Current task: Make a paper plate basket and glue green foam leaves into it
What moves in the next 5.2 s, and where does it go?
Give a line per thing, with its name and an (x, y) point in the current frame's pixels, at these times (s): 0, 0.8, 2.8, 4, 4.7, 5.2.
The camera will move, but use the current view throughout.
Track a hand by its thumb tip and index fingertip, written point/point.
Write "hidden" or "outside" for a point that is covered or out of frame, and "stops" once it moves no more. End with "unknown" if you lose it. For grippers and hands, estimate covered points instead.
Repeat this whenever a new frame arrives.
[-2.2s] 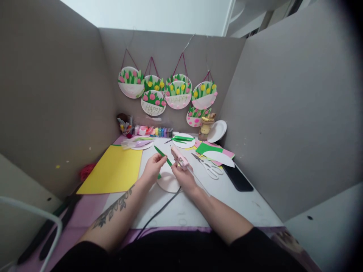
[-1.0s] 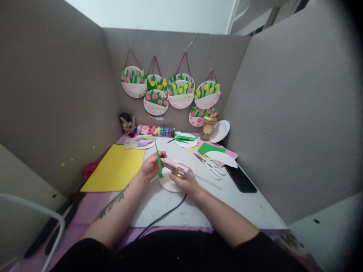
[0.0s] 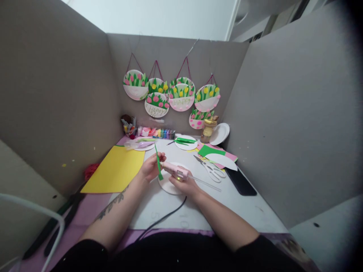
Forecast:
pink hot glue gun: (176, 171) (176, 173) hidden (196, 158) (193, 159) (207, 154)
white paper plate basket: (171, 184) (171, 184) (171, 184) (171, 184) (171, 183) (180, 154)
green foam leaf: (158, 162) (156, 161) (154, 161) (158, 161) (157, 161) (145, 148)
left hand: (162, 154)/(161, 156) (159, 152)/(158, 153) (156, 151)/(155, 152) (161, 161)/(159, 161) (160, 160)/(158, 161) (153, 150)/(151, 149)

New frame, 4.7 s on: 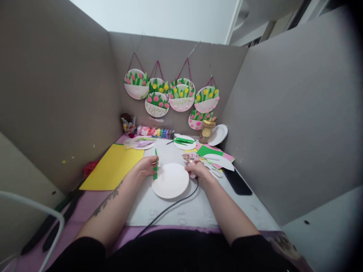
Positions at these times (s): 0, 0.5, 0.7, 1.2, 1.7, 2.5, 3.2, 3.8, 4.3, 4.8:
pink hot glue gun: (191, 159) (206, 153) (205, 162) (200, 173) (198, 179) (197, 179) (199, 166) (201, 158) (202, 157) (206, 152)
white paper plate basket: (171, 181) (180, 153) (180, 151) (177, 154) (179, 149) (178, 150) (174, 152) (173, 159) (173, 160) (176, 160)
green foam leaf: (156, 160) (145, 147) (149, 153) (151, 154) (151, 155) (151, 151) (153, 151) (160, 149) (160, 149) (164, 147)
left hand: (159, 159)/(157, 160) (153, 149)/(151, 148) (154, 152)/(152, 152) (155, 153)/(156, 153) (155, 153)/(155, 153) (155, 152)/(157, 153) (159, 153)/(160, 153) (158, 153)/(158, 155) (156, 153)/(154, 152) (160, 154)/(156, 147)
right hand: (185, 169)/(187, 166) (196, 156)/(200, 152) (195, 160)/(201, 156) (192, 165)/(194, 161) (197, 166)/(192, 171) (196, 165)/(192, 174) unknown

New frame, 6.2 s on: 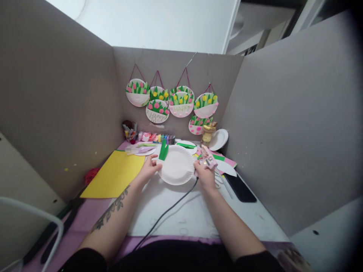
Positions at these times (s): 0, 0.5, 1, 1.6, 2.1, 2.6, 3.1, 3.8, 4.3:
pink hot glue gun: (208, 158) (206, 157) (197, 161) (213, 162) (219, 162) (214, 163) (213, 162) (200, 161) hidden
white paper plate basket: (177, 165) (179, 171) (171, 189) stops
green foam leaf: (166, 152) (168, 159) (160, 180) stops
green foam leaf: hidden hidden hidden hidden hidden hidden hidden (164, 151) (161, 161)
paper plate of spare green leaves: (187, 147) (187, 147) (187, 147) (187, 147) (188, 146) (183, 154) (178, 155) stops
left hand: (163, 164)/(158, 156) (161, 171)/(159, 173) (149, 175)/(149, 177) (171, 159)/(174, 161) (177, 155)/(180, 156) (173, 155)/(173, 156) (175, 151)/(176, 150) (173, 154)/(170, 156) (163, 158)/(162, 158)
right hand: (197, 162)/(200, 158) (196, 162)/(198, 158) (191, 168)/(192, 164) (203, 161)/(205, 161) (212, 161)/(212, 160) (206, 163)/(208, 162) (204, 165)/(206, 163) (190, 165)/(192, 163) unknown

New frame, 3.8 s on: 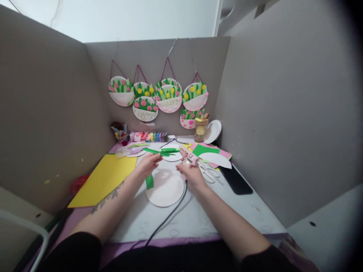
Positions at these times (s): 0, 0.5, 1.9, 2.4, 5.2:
pink hot glue gun: (189, 158) hidden (161, 176) (161, 177) (184, 160)
green foam leaf: (152, 151) (149, 162) (144, 170) (142, 170) (146, 169)
left hand: (161, 153)/(159, 156) (150, 158)/(150, 159) (147, 159)/(145, 162) (145, 159)/(143, 161) (148, 162)/(147, 163)

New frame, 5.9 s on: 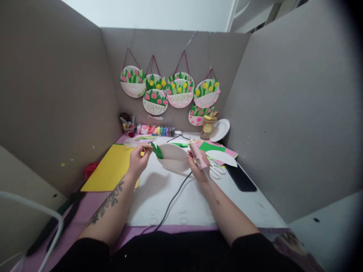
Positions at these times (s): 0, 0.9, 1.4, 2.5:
green foam leaf: (147, 147) (156, 150) (160, 149) (162, 149)
left hand: (151, 149)/(152, 149) (159, 155)/(159, 153) stops

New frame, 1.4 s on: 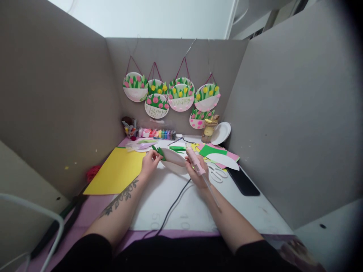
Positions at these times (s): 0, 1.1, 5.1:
pink hot glue gun: (195, 162) (196, 162) (211, 152)
white paper plate basket: (175, 161) (176, 162) (177, 172)
green foam leaf: (161, 153) (160, 151) (166, 167)
green foam leaf: (162, 152) (163, 152) (168, 166)
left hand: (162, 156)/(158, 158) (163, 157)/(159, 158) (181, 141)/(179, 138)
right hand: (188, 163)/(188, 157) (187, 162)/(188, 157) (202, 152)/(205, 152)

